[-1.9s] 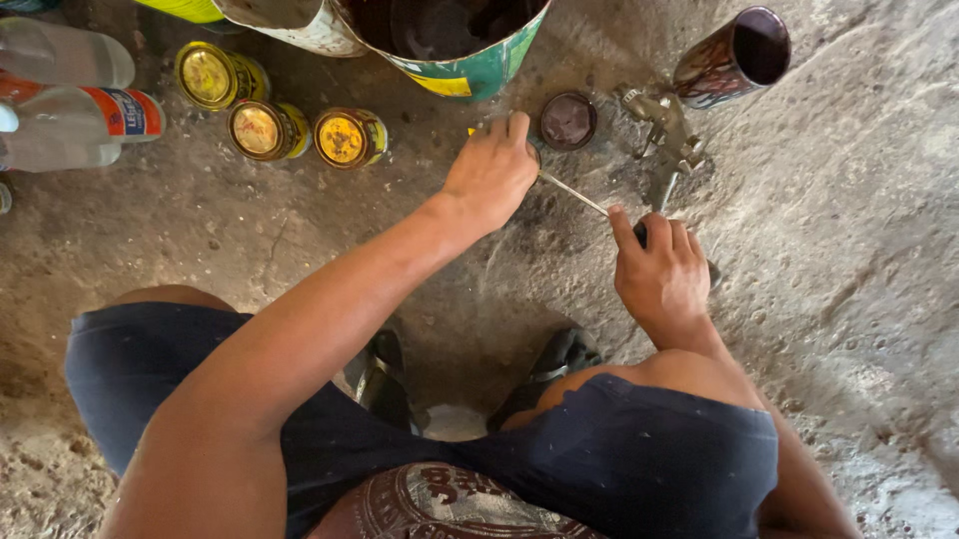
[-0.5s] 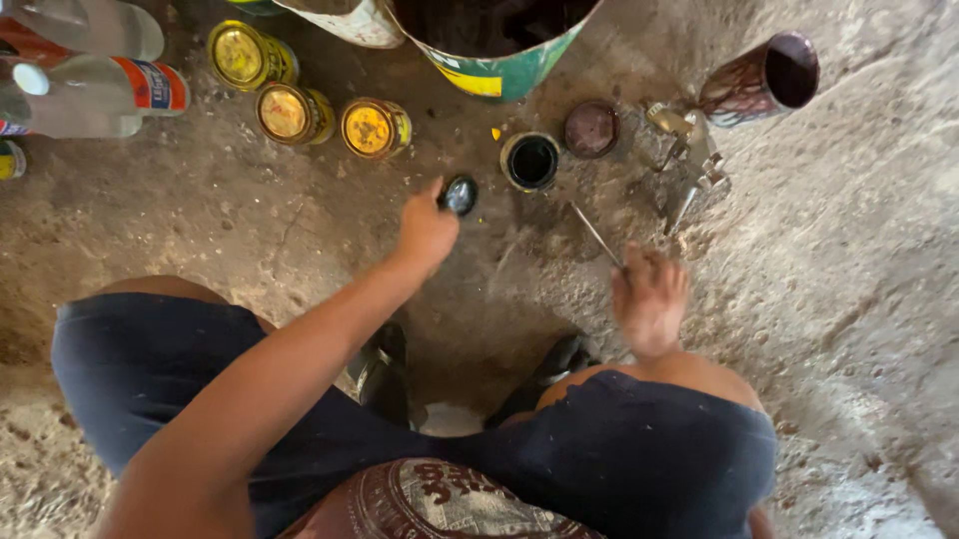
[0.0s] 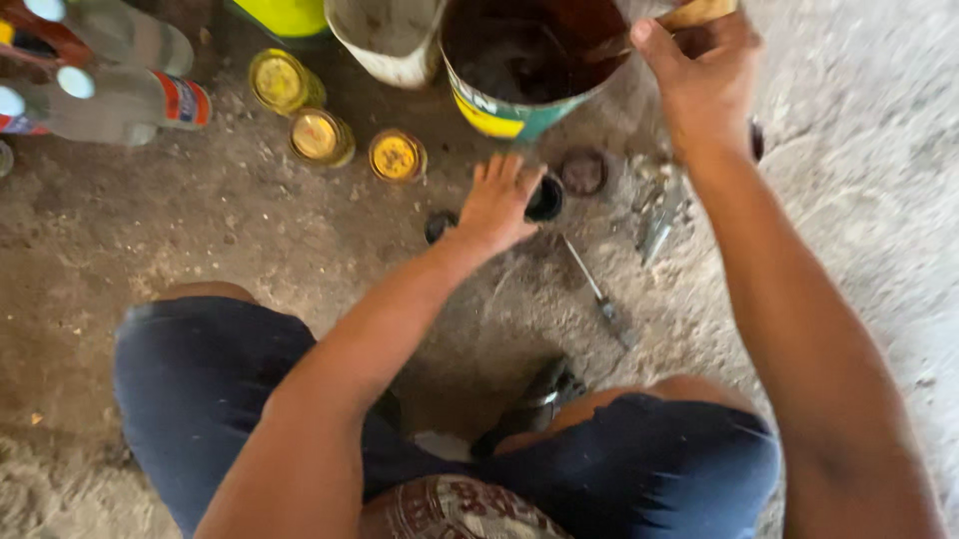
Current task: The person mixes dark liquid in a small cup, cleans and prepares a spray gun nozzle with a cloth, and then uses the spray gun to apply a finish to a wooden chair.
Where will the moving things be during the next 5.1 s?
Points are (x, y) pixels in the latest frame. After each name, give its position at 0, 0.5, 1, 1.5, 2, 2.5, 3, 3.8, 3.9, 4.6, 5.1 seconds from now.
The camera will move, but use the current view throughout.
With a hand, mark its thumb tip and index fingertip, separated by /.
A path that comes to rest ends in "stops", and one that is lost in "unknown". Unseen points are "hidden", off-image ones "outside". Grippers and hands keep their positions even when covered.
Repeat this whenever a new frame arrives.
small can of black tint: (542, 198) (525, 130) outside outside outside outside (529, 0) (552, 9) (551, 11) (554, 18) outside
long wooden stirring stick: (644, 33) (621, 34) (630, 38) (601, 57) (662, 34) (758, 41) (784, 130) (636, 136) (605, 138) (619, 166) (708, 100)
left hand: (533, 231)/(541, 166) (514, 183)/(492, 69) (467, 34)/outside (477, 45)/outside (486, 55)/outside (496, 49)/outside (524, 43)/outside (531, 50)/outside (536, 44)/outside (536, 55)/outside (518, 35)/outside
right hand: (634, 39)/(666, 14) (605, 37)/(610, 33) (609, 39)/(614, 39) (591, 48)/(595, 46) (693, 7)/outside (849, 34)/(849, 32) (840, 179)/(871, 155) (624, 178)/(648, 153) (611, 183)/(635, 153) (603, 185)/(622, 166) (745, 116)/(733, 131)

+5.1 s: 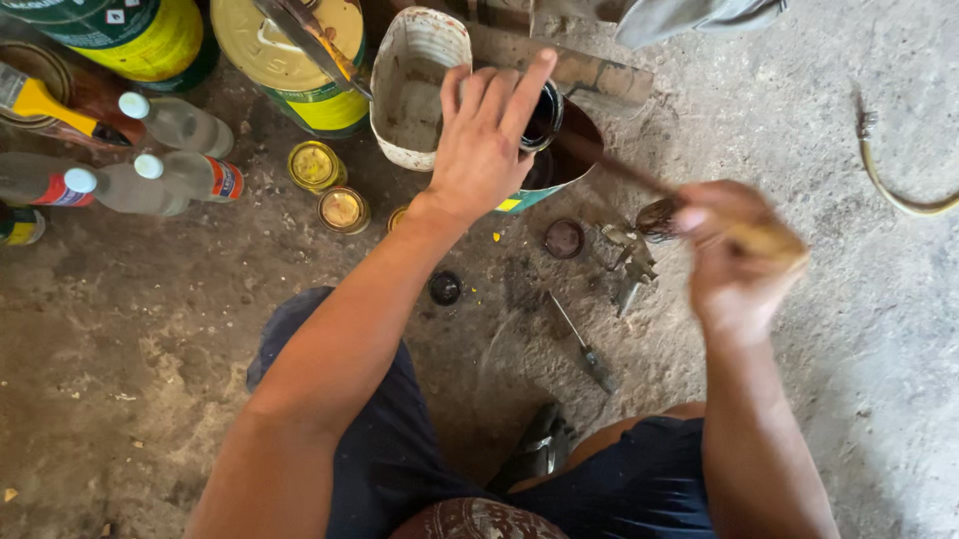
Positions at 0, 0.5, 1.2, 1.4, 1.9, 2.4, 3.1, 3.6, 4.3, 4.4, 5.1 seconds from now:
small can of black tint: (539, 115) (531, 111) (512, 112) (494, 111) (472, 96) (475, 102) (476, 107) (478, 106) (487, 110) (488, 110) (497, 109)
long wooden stirring stick: (667, 192) (685, 146) (722, 141) (733, 130) (607, 149) (593, 152) (595, 154) (579, 154) (603, 144) (568, 143) (658, 151)
left hand: (523, 140)/(542, 53) (535, 141)/(517, 37) (521, 137)/(491, 35) (494, 141)/(478, 35) (487, 133)/(430, 29) (489, 137)/(432, 27) (488, 142)/(432, 33) (493, 143)/(440, 29) (503, 147)/(451, 30) (501, 145)/(451, 31) (503, 141)/(462, 29)
right hand: (692, 203)/(685, 212) (793, 157)/(769, 159) (841, 161)/(811, 167) (861, 158)/(831, 161) (622, 140)/(621, 134) (587, 150)/(589, 139) (587, 160)/(587, 156) (572, 155)/(572, 157) (590, 146)/(590, 143) (585, 144)/(583, 136) (688, 146)/(688, 140)

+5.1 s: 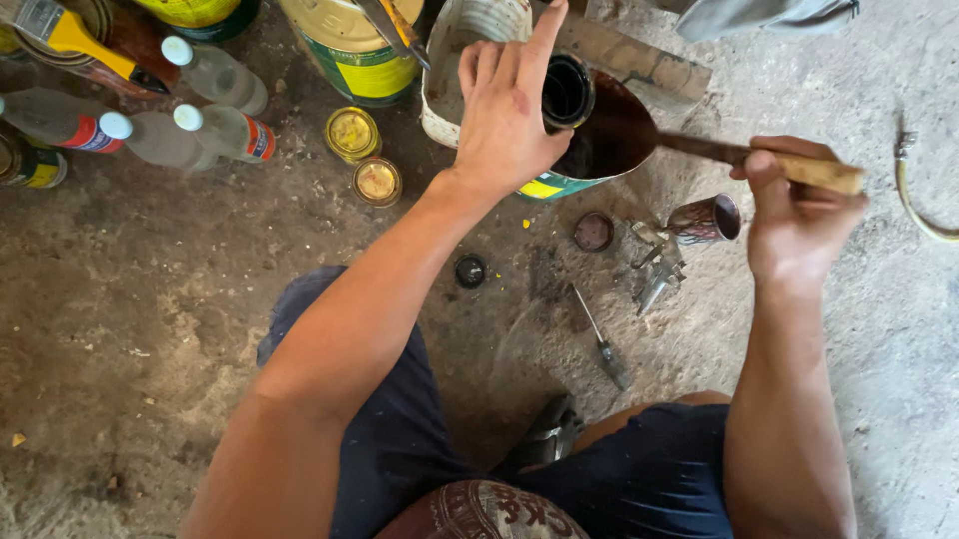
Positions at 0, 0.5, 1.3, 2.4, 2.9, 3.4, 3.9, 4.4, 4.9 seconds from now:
small can of black tint: (566, 93) (585, 102) (586, 105) (588, 100) (575, 95) (538, 74) (546, 122) (569, 244) (538, 234)
long wooden stirring stick: (727, 153) (760, 208) (733, 182) (740, 137) (749, 127) (686, 136) (646, 136) (647, 134) (645, 147)
left hand: (562, 127)/(550, 4) (569, 129)/(597, 26) (561, 130)/(605, 28) (594, 135)/(593, 19) (577, 124)/(568, 3) (545, 114)/(516, 22) (546, 166)/(535, 48) (559, 269)/(586, 202) (520, 273)/(525, 214)
right hand: (762, 151)/(761, 144) (805, 236)/(815, 221) (745, 198)/(745, 193) (844, 141)/(821, 144) (872, 150)/(841, 151) (712, 132)/(714, 126) (652, 134)/(656, 123) (658, 128)/(658, 126) (641, 143)/(643, 145)

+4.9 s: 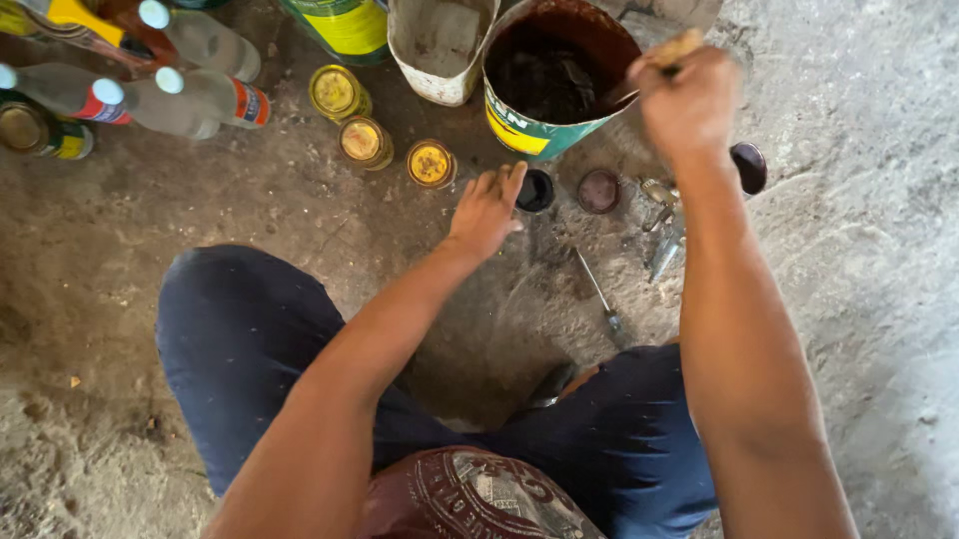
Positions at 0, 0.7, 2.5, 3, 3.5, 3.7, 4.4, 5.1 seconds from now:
small round can lid with black underside: hidden hidden hidden hidden (460, 62) (497, 139) (533, 186) (543, 188)
long wooden stirring stick: (637, 78) (660, 56) (649, 244) (588, 221) (709, 217) (780, 145) (606, 58) (623, 87)
left hand: (515, 229)/(518, 165) (488, 240)/(492, 214) unknown
right hand: (633, 73)/(635, 75) (650, 42)/(659, 54) (687, 273)/(696, 254) (603, 247)/(597, 239) (791, 238)/(789, 233) (947, 225)/(919, 211) (617, 63)/(619, 61) (633, 74)/(627, 73)

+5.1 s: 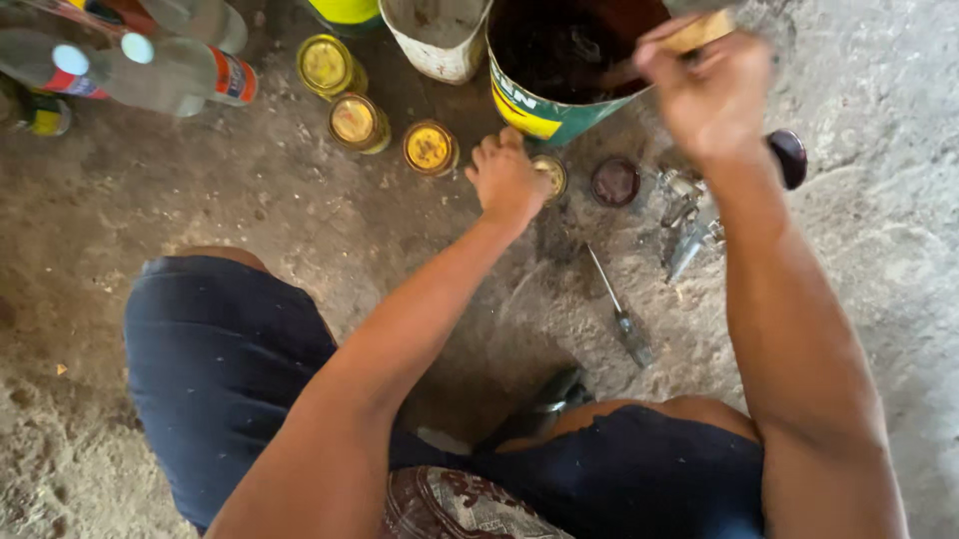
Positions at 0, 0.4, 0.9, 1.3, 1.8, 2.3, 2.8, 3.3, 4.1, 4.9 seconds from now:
small can of black tint: (548, 180) (545, 186) (533, 183) (522, 180) (529, 227) (535, 235) outside outside outside outside
small round can lid with black underside: (550, 178) (545, 184) (535, 183) (526, 182) (533, 237) (535, 237) outside outside outside outside
long wooden stirring stick: (644, 63) (673, 41) (664, 45) (695, 30) stops
small can with orange-yellow lid: (430, 148) (430, 148) (430, 148) (430, 148) (430, 148) (430, 148) (430, 148) (430, 148) (433, 143) outside
left hand: (542, 173)/(514, 136) (546, 206)/(537, 140) unknown
right hand: (657, 48)/(650, 46) (687, 24)/(673, 23) (659, 44)/(664, 36) (662, 154)/(686, 151) (542, 232)/(563, 226) (535, 271)/(538, 208) (454, 35)/outside outside (439, 135)/(457, 139) (435, 11)/outside

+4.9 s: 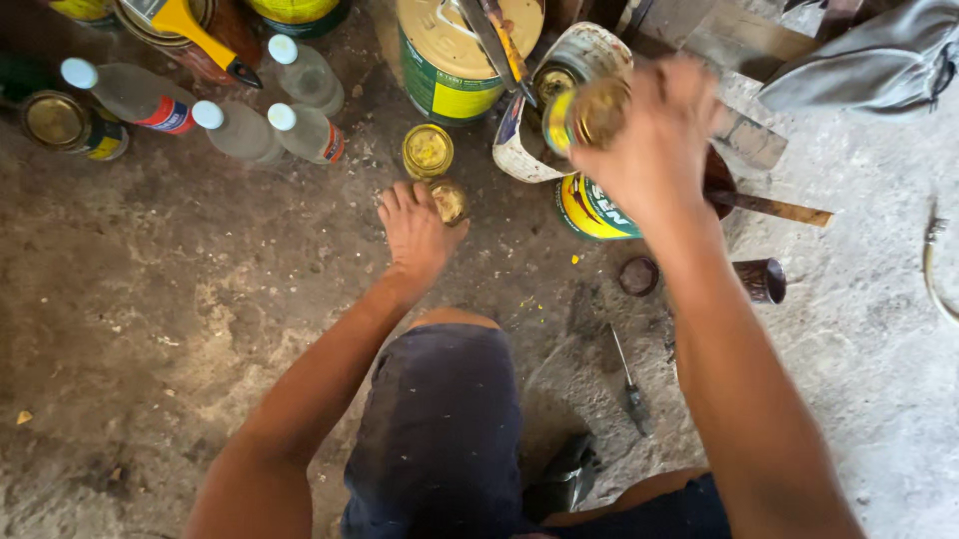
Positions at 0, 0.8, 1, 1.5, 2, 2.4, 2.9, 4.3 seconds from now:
long wooden stirring stick: (749, 204) (749, 204) (749, 204) (749, 204) (749, 204) (749, 204) (736, 221) (812, 247)
open green and yellow paint bucket: (629, 195) (629, 195) (629, 195) (629, 195) (629, 195) (629, 195) (640, 180) (696, 187)
small can with orange-yellow lid: (587, 117) (551, 146) (551, 146) (551, 146) hidden hidden hidden hidden
small can with pale rusty lid: (445, 202) (624, 61) (578, 70) stops
small can with yellow lid: (427, 151) (427, 151) (428, 150) (431, 148) (564, 124) (549, 123) stops
left hand: (468, 223)/(425, 186) (602, 102)/(610, 29) (562, 94)/(550, 40) (449, 177)/(422, 118) (565, 164)/(580, 105) (625, 181)/(567, 181) (597, 180)/(584, 212) (642, 208)/(632, 231)
right hand: (574, 151)/(623, 81) (638, 214)/(686, 173) (601, 265)/(627, 231) (617, 315)/(624, 269) (832, 361)/(846, 327) (729, 241)/(764, 225) (730, 205)/(730, 210) (796, 222)/(785, 226)

